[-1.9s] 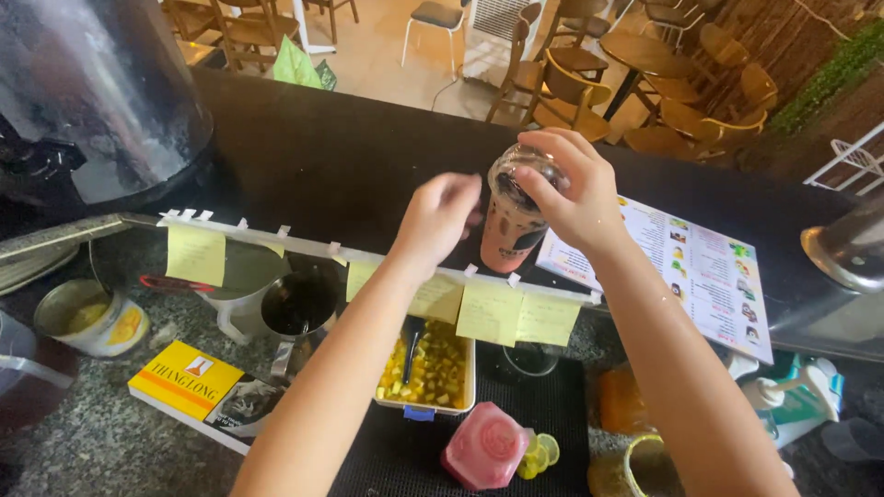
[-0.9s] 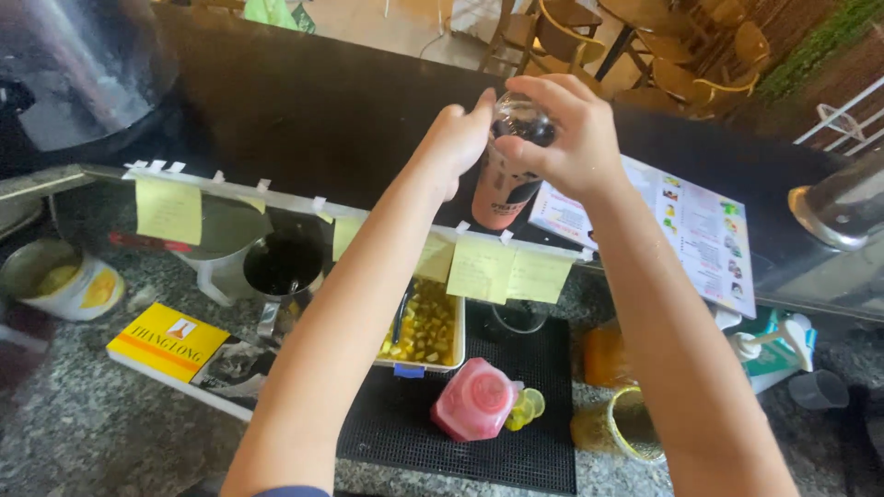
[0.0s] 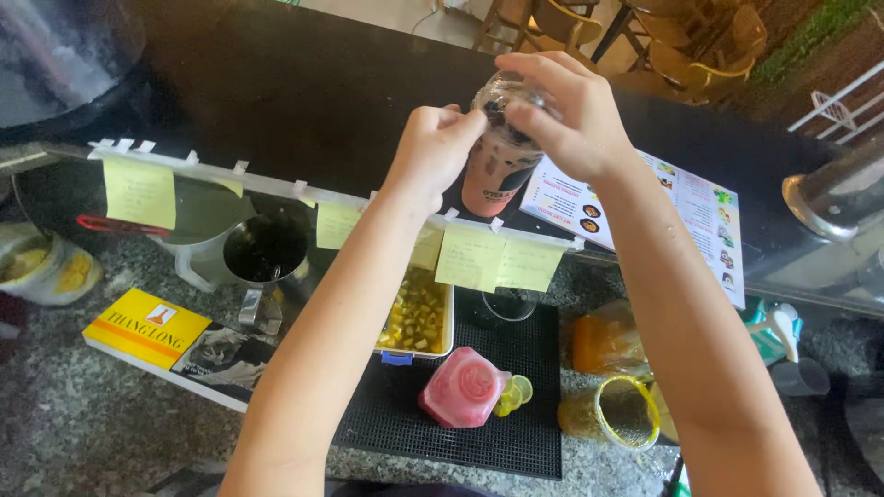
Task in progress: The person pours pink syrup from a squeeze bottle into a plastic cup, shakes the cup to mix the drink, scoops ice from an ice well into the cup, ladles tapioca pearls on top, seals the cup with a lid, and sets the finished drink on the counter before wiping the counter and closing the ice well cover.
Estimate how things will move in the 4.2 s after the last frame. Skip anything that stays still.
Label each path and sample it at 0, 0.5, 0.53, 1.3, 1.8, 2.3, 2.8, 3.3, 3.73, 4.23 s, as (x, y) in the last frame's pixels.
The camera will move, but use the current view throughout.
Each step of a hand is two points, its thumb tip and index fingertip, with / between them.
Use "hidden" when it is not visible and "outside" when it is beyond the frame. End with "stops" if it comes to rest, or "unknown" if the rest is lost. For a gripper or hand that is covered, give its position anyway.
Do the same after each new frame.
clear plastic dome lid: (514, 108) (525, 103) (524, 104) (509, 117) (507, 113) (489, 116) (530, 99) (534, 116) (518, 132) (533, 131)
left hand: (483, 120)/(485, 140) (488, 90)/(477, 104) (488, 93)/(476, 101) (506, 82)/(519, 108) (464, 77)/(505, 75) (446, 81)/(481, 76) (486, 83)/(486, 102) (500, 92)/(505, 112) (498, 99)/(504, 121) (495, 113)/(503, 130)
right hand: (509, 116)/(508, 62) (506, 117)/(512, 61) (502, 121)/(511, 62) (489, 154)/(500, 69) (474, 134)/(528, 65) (468, 143)/(515, 75) (508, 135)/(551, 58) (516, 151)/(554, 74) (503, 165)/(534, 92) (515, 168)/(553, 84)

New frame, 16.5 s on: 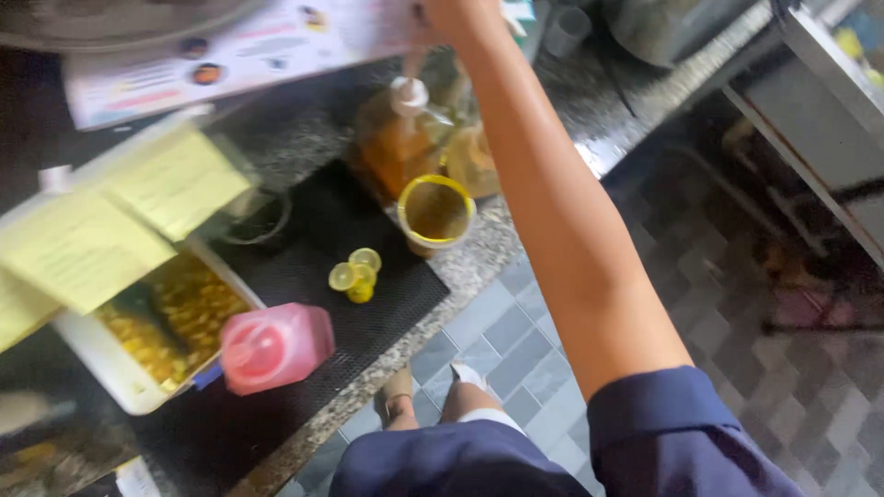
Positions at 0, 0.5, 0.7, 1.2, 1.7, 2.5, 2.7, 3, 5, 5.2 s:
clear shaker cup with yellow rim: (435, 215) (435, 215) (435, 215) (435, 215) (366, 227) (245, 107) (228, 187) stops
tan syrup squeeze bottle: (472, 163) (472, 163) (472, 163) (463, 194) (462, 213) (480, 207) (464, 189) (453, 194) (555, 57) (555, 57)
pink syrup squeeze bottle: (276, 347) (276, 347) (276, 347) (276, 347) (276, 347) (276, 347) (276, 347) (276, 347) (515, 115) (507, 113)

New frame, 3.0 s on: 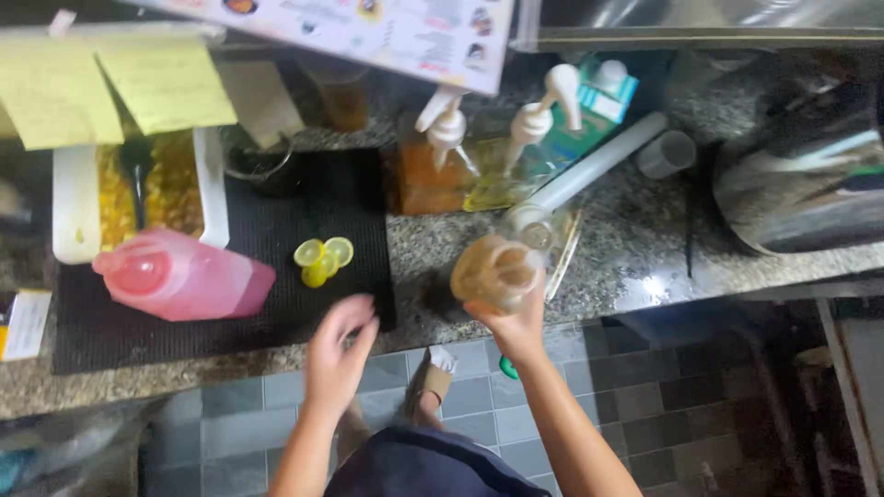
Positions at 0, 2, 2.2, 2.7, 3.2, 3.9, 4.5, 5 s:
tan syrup squeeze bottle: (495, 273) (689, 251) (689, 251) (689, 251) (689, 251) (689, 251) outside outside
pink syrup squeeze bottle: (184, 276) (629, 246) (622, 238) (650, 284) (650, 284) (835, 205) (847, 180) (868, 161)
green-handled knife: (510, 363) (510, 363) (510, 363) (518, 363) outside outside outside outside
left hand: (373, 320)/(361, 297) (626, 273)/(598, 241) (620, 275)/(585, 233) (461, 345)/(465, 315) (592, 332)/(586, 271) (773, 244)/(754, 192) (778, 219)/(764, 170) (783, 211)/(771, 149)

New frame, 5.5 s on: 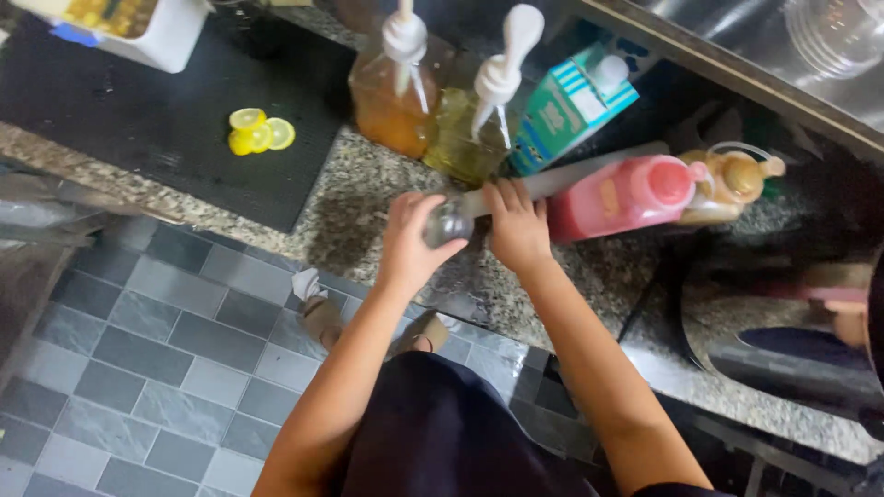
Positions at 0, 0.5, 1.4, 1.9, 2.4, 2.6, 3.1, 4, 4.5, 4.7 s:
clear shaker strainer lid: (447, 222) (308, 211) (824, 339) (717, 216) outside outside hidden hidden hidden hidden
long white plastic muddler: (559, 179) (526, 234) hidden hidden outside outside (642, 357) (636, 347) hidden hidden
white tub of diced yellow fruit: (122, 21) (122, 21) (122, 21) (122, 21) (122, 21) (122, 21) (122, 21) (122, 21) (227, 19) outside
left hand: (458, 247)/(438, 200) (216, 182)/(274, 192) outside (716, 236)/(732, 179) (791, 397)/(871, 331) outside/(572, 432) (170, 382)/(144, 369) (171, 359)/(125, 335) outside outside
right hand: (500, 224)/(492, 188) (468, 272)/(483, 235) unknown

